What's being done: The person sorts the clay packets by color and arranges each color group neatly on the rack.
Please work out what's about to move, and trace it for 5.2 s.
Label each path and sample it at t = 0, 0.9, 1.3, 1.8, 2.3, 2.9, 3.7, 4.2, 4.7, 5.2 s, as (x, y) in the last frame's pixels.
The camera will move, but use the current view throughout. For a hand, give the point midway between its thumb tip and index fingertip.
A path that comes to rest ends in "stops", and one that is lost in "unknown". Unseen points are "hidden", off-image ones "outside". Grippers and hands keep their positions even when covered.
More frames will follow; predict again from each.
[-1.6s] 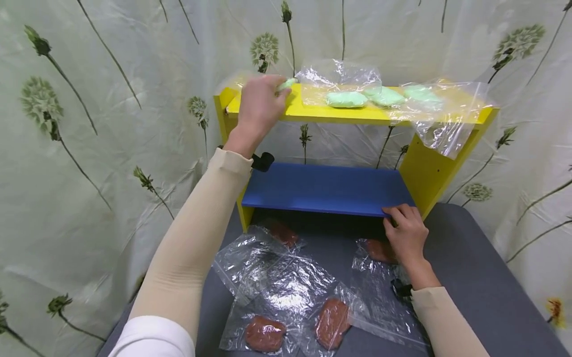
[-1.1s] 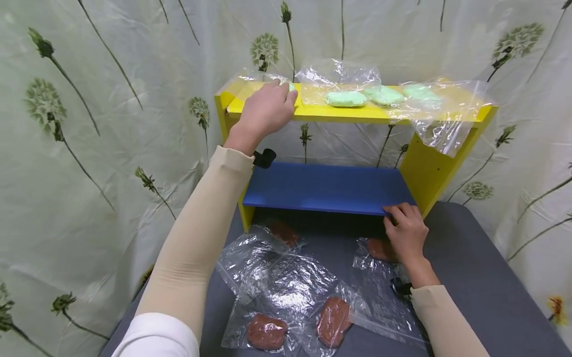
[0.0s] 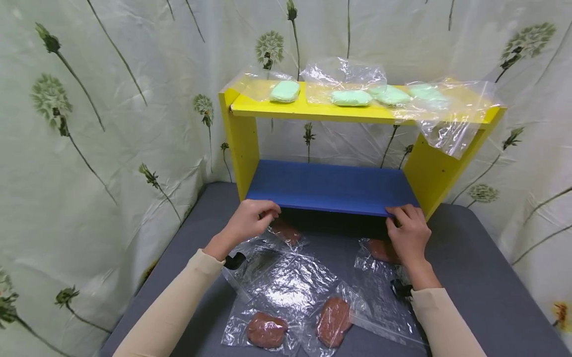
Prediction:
brown clay in clear zip bag: (286, 233) (287, 234) (282, 235) (280, 240) (292, 235) (294, 200) (276, 177) stops
left hand: (274, 212) (285, 230) (279, 235) (274, 241) (291, 235) (293, 191) (274, 167) (272, 170) (277, 171) (278, 198)

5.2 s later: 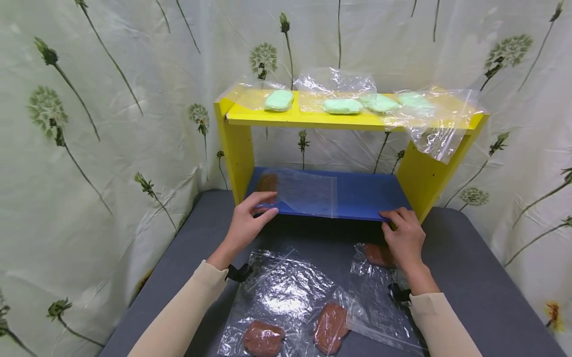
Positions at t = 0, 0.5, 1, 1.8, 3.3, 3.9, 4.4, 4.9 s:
brown clay in clear zip bag: (331, 328) (331, 328) (331, 328) (321, 306) (316, 282) (298, 265) (302, 266) (317, 251)
left hand: (273, 204) (276, 250) (283, 298) (277, 286) (316, 286) (298, 252) (305, 260) (319, 241)

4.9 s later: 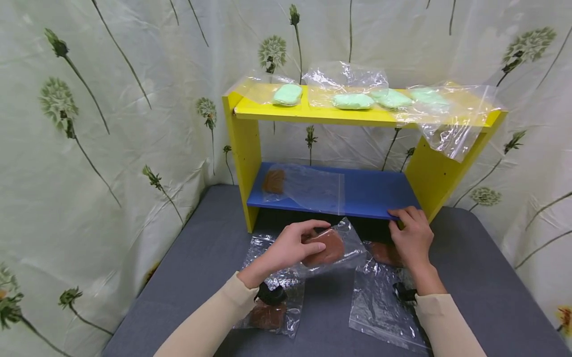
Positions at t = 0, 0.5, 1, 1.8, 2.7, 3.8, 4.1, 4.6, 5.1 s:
brown clay in clear zip bag: (324, 249) (321, 207) (312, 175) (303, 182) stops
left hand: (326, 238) (319, 194) (307, 163) (299, 174) (301, 179) (307, 200) (305, 231) (292, 286) (286, 311)

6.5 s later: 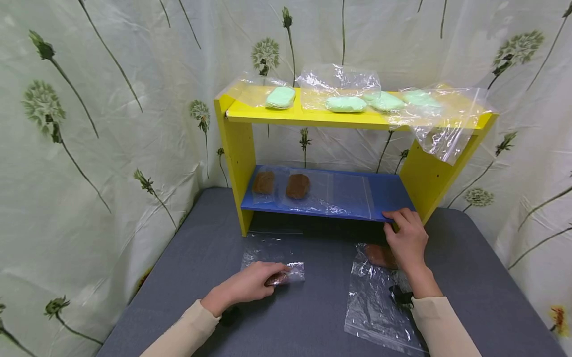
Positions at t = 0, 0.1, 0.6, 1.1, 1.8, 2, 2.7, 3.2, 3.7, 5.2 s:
brown clay in clear zip bag: (275, 277) (276, 275) (282, 263) (296, 246) (323, 204) (326, 191) (325, 178) (324, 185) (325, 186) (330, 188)
left hand: (280, 283) (279, 281) (284, 267) (301, 246) (324, 197) (324, 183) (320, 169) (324, 182) (329, 193) (275, 175)
right hand: (385, 218) (385, 218) (385, 218) (385, 218) (385, 219) (385, 219) (386, 219) (386, 219) (390, 222) (382, 236)

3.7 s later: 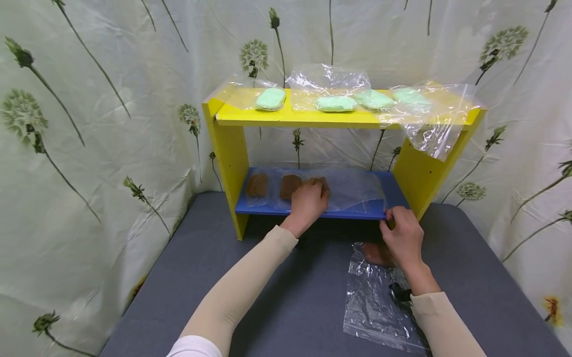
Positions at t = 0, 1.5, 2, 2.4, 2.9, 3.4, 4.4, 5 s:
brown clay in clear zip bag: (377, 254) (377, 254) (376, 253) (376, 254) (377, 254) (377, 256) (388, 232) (384, 188)
left hand: (323, 193) (268, 177) (235, 191) (229, 202) (232, 202) stops
right hand: (385, 220) (377, 235) (376, 255) (375, 258) (372, 257) (373, 258) (375, 233) (387, 182)

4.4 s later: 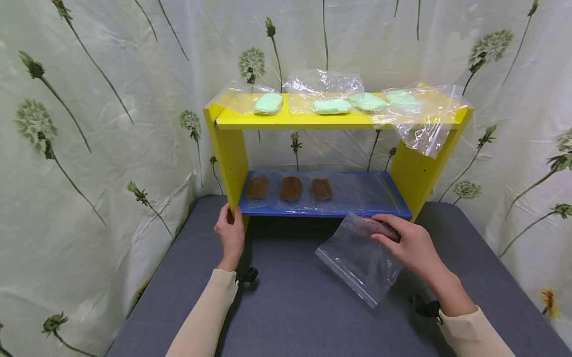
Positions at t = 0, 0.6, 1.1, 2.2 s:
brown clay in clear zip bag: (384, 230) (379, 187) (371, 178) hidden
right hand: (372, 231) (383, 181) (377, 171) unknown

